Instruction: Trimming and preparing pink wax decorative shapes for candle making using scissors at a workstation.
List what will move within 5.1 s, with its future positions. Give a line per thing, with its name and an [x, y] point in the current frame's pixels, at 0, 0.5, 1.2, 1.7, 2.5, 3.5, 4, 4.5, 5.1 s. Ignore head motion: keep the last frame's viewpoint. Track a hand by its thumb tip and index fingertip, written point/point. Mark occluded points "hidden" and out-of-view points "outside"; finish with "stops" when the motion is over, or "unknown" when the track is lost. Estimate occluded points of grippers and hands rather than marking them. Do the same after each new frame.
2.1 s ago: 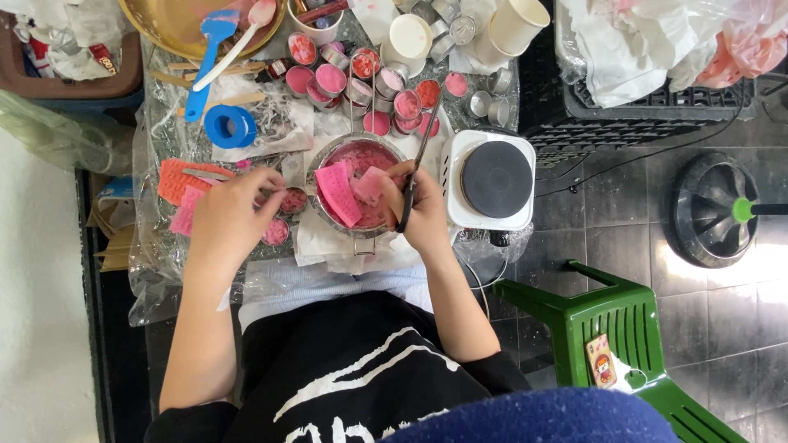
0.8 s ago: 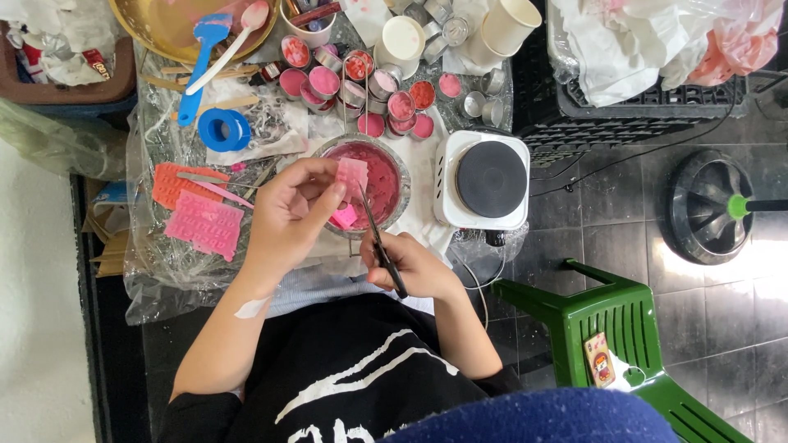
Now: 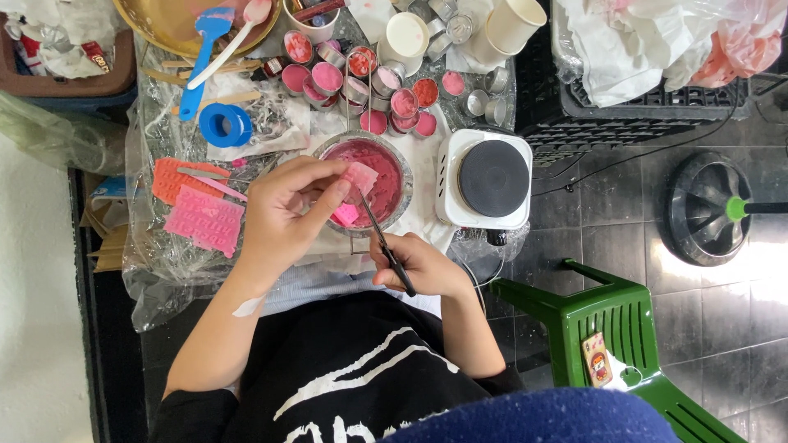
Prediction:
black-handled scissors: [383, 244] [383, 248] [390, 245] [401, 250] [404, 250] [408, 253] [410, 249] [418, 230] [409, 179]
pale pink wax slab: [359, 178] [362, 189] [368, 185] [375, 202] [371, 205] [375, 213] [366, 210] [344, 168] [366, 190]
left hand: [345, 187]/[348, 166] [344, 188]/[353, 170] [359, 211]/[335, 150] [349, 199]/[354, 183] [357, 200]/[372, 188] [366, 219]/[375, 200] [363, 222]/[377, 206] [342, 166]/[348, 157] [330, 191]/[329, 173]
right hand: [375, 283]/[390, 267] [379, 289]/[395, 270] [384, 281]/[397, 267] [401, 291]/[413, 277] [406, 286]/[418, 273] [421, 291]/[427, 278] [437, 278]/[433, 273] [436, 262]/[417, 261] [375, 197]/[377, 194]

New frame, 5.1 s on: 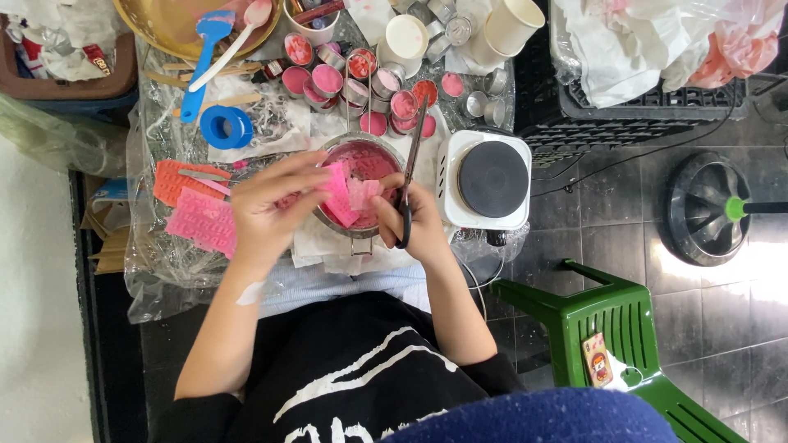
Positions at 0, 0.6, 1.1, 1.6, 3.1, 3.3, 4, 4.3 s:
black-handled scissors: [408, 182] [415, 184] [414, 181] [404, 211] [391, 237] [395, 235] [389, 231] [387, 231]
pale pink wax slab: [364, 193] [374, 198] [371, 210] [333, 158] [342, 158] [325, 156] [338, 162] [337, 162]
left hand: [329, 194]/[328, 176] [305, 196]/[298, 173] [363, 214]/[373, 181] [330, 170]/[323, 148] [342, 170]/[330, 160] [326, 163]/[318, 148] [339, 172]/[332, 166] [336, 171]/[323, 174]
right hand: [374, 200]/[376, 197] [388, 201]/[388, 205] [385, 200]/[386, 200] [384, 234]/[380, 218] [384, 270]/[397, 260] [388, 270]/[393, 256] [369, 263]/[385, 243] [367, 264]/[384, 242]

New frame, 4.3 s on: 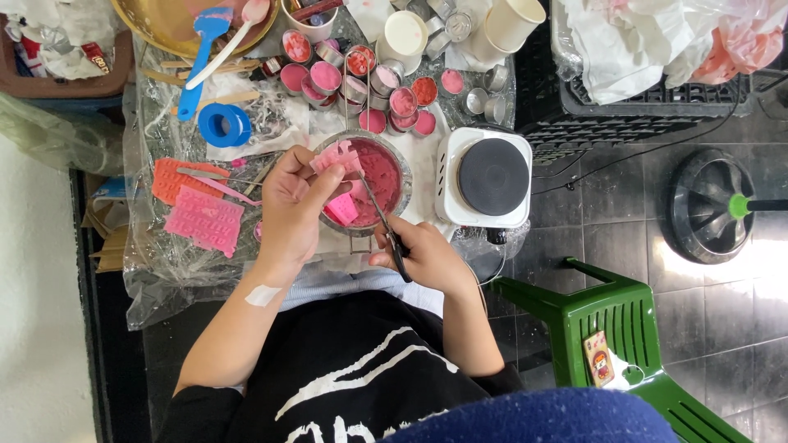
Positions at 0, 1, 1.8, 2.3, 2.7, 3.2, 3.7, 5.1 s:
black-handled scissors: [388, 230] [389, 232] [417, 183] [417, 181] [395, 181] [426, 179] [467, 162] [479, 169]
pale pink wax slab: [336, 160] [331, 157] [359, 191] [360, 187] [359, 185] [358, 182] [397, 161] [407, 169]
left hand: [335, 170]/[322, 172] [335, 167]/[324, 165] [343, 185]/[347, 178] [368, 208]/[364, 195] [361, 196]/[357, 187] [361, 190]/[347, 160] [344, 174]/[345, 162] [353, 153]/[354, 151]
right hand: [367, 263]/[384, 241] [370, 265]/[386, 246] [380, 197]/[381, 197] [381, 198]/[381, 197] [372, 201]/[373, 196] [391, 184]/[409, 165] [417, 160]/[442, 152] [427, 167]/[451, 162]

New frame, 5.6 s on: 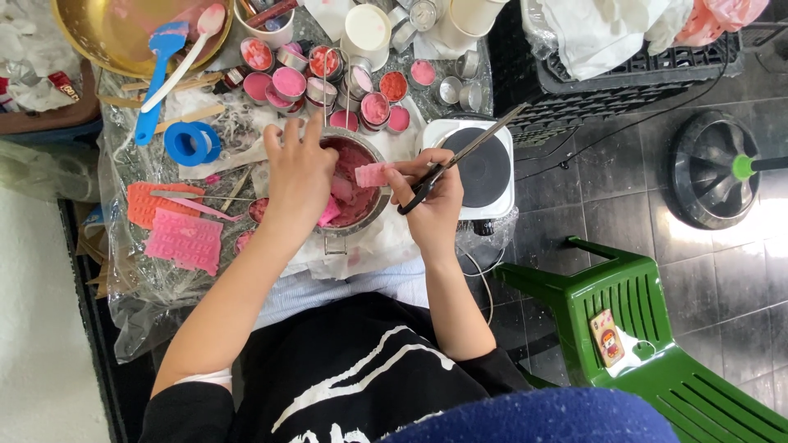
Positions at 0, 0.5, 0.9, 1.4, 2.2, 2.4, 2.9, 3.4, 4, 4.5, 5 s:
black-handled scissors: [446, 166] [439, 163] [379, 168] [396, 172] [394, 189] [373, 213] [355, 238] stops
tiny pink wax shape: hidden hidden hidden [343, 186] [337, 193] [334, 186] [321, 176] [319, 181] [319, 178] [322, 180] [325, 183]
left hand: [329, 161]/[324, 163] [326, 167]/[318, 162] [326, 181]/[318, 171] [336, 191]/[327, 182] [328, 195]/[329, 183] [328, 192]/[331, 173] [306, 184]/[314, 176] [305, 187]/[312, 180] [308, 185]/[316, 176] [310, 187]/[319, 177] [319, 188]/[322, 187]
right hand: [391, 172]/[416, 162] [386, 173]/[410, 162] [364, 178]/[383, 172] [356, 187]/[381, 171] [353, 209]/[371, 195] [349, 258]/[353, 221] [340, 277]/[351, 260] [342, 282]/[350, 267] [340, 279]/[353, 262] stops

